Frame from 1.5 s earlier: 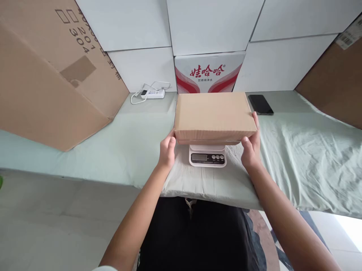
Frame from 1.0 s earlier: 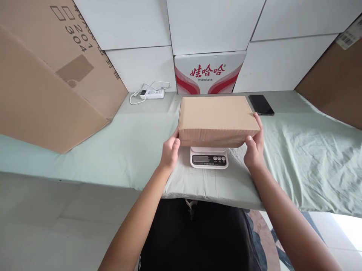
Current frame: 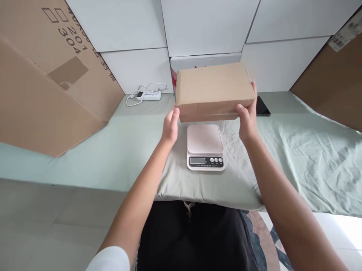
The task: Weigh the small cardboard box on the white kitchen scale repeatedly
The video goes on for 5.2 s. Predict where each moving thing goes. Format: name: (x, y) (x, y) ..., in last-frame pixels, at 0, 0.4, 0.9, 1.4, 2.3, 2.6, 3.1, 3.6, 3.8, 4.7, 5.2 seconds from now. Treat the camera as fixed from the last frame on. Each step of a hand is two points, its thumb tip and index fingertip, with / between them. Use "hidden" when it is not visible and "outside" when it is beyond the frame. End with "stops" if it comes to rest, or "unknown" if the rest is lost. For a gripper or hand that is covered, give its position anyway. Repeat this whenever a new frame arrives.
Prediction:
small brown cardboard box: (214, 91) (207, 105) (209, 106) (209, 105) (218, 99) (216, 122) (214, 121) (221, 87) (215, 90) (207, 104) (207, 104)
left hand: (175, 106)/(186, 102) (180, 111)/(187, 111) (171, 108)/(177, 106) (177, 111)/(187, 112) (168, 126)/(181, 113) (172, 140)/(183, 128) (164, 141)/(174, 126) (167, 110)/(183, 101) (176, 100)/(187, 98) (162, 103)/(171, 104) (177, 107)/(186, 111)
right hand: (235, 106)/(248, 78) (224, 112)/(228, 99) (232, 114)/(237, 100) (224, 114)/(226, 104) (240, 131)/(262, 90) (238, 142)/(259, 109) (245, 138)/(254, 110) unknown

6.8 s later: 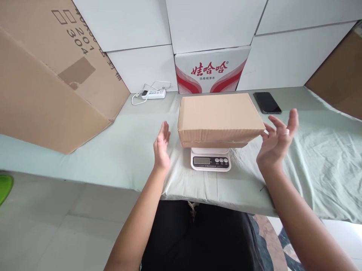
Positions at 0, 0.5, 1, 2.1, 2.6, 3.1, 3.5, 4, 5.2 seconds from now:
small brown cardboard box: (219, 120) (220, 120) (226, 103) (213, 104) (213, 104) (214, 103) (218, 93) (220, 118) (219, 120)
left hand: (156, 134)/(167, 120) (172, 136)/(185, 126) (165, 126)/(185, 116) (182, 107)/(191, 111) (166, 103)/(173, 103) (176, 105)/(188, 107) (176, 107)/(186, 102) (176, 137)/(188, 130) (174, 144)/(184, 133)
right hand: (278, 130)/(288, 109) (256, 136)/(256, 114) unknown

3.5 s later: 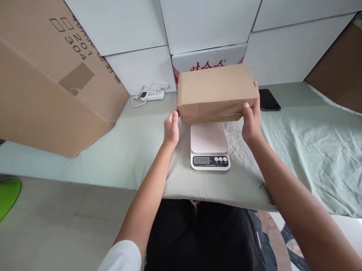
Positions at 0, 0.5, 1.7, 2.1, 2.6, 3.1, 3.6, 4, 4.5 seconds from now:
small brown cardboard box: (215, 93) (218, 117) (217, 119) (220, 87) (211, 102) (212, 102) (211, 103) (211, 100) (218, 120)
left hand: (174, 109)/(184, 103) (174, 138)/(187, 130) (173, 145)/(183, 134) (178, 106)/(188, 104) (180, 109)/(188, 113) (181, 112)/(188, 114) (173, 108)/(181, 109) (181, 108)/(188, 108) (171, 144)/(181, 130)
right hand: (243, 105)/(247, 81) (244, 140)/(252, 109) (252, 139)/(253, 116) (245, 107)/(256, 76) (232, 111)/(237, 94) (231, 112)/(237, 94) (236, 109)/(243, 95) (232, 112)/(241, 89) (245, 148)/(265, 114)

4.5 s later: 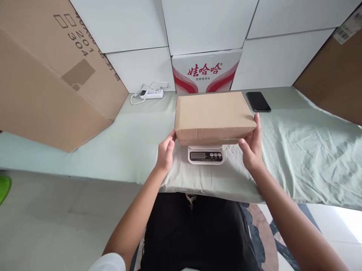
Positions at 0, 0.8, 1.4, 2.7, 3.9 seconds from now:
small brown cardboard box: (214, 118) (213, 120) (215, 108) (208, 102) (212, 112)
left hand: (170, 139)/(180, 127) (160, 142)/(167, 128) (171, 128)/(180, 118) (163, 105)/(170, 105) (169, 135)/(178, 120)
right hand: (237, 144)/(255, 114) (252, 144)/(268, 120) (239, 130)/(254, 99) unknown

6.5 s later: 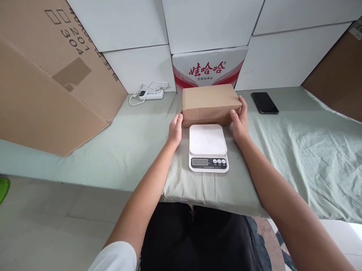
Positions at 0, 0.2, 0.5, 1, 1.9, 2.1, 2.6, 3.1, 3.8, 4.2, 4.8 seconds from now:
small brown cardboard box: (210, 104) (211, 104) (211, 104) (211, 104) (213, 97) (219, 101) (216, 122) (217, 122) (217, 122) (217, 122) (227, 90)
left hand: (181, 111)/(187, 109) (169, 108)/(173, 104) (163, 107)/(169, 103) (168, 108)/(174, 106) (179, 111)/(186, 106) (170, 127)/(180, 113) (172, 144)/(181, 129) (153, 142)/(161, 124) (156, 141)/(165, 125) (166, 143)/(175, 128) (162, 120)/(176, 107)
right hand: (229, 112)/(236, 95) (242, 110)/(252, 91) (249, 107)/(261, 96) (243, 109)/(249, 98) unknown

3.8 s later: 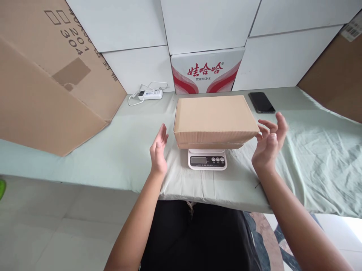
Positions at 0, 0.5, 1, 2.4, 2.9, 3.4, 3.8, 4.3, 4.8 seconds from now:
small brown cardboard box: (215, 121) (215, 121) (225, 89) (209, 105) (209, 105) (209, 104) (211, 97) (216, 117) (215, 121)
left hand: (155, 140)/(164, 124) (165, 141)/(174, 127) (162, 118)/(175, 106) (159, 106)/(164, 103) (172, 107)/(180, 107) (176, 108)/(185, 109) (177, 108)/(185, 105) (172, 138)/(183, 125) (173, 142)/(182, 128)
right hand: (268, 134)/(274, 114) (260, 136)/(265, 114) (261, 122)/(273, 83) (242, 109)/(254, 94) (232, 111)/(238, 97) (230, 114)/(238, 97) (233, 110)/(242, 90) (240, 141)/(256, 111) (239, 143)/(251, 116)

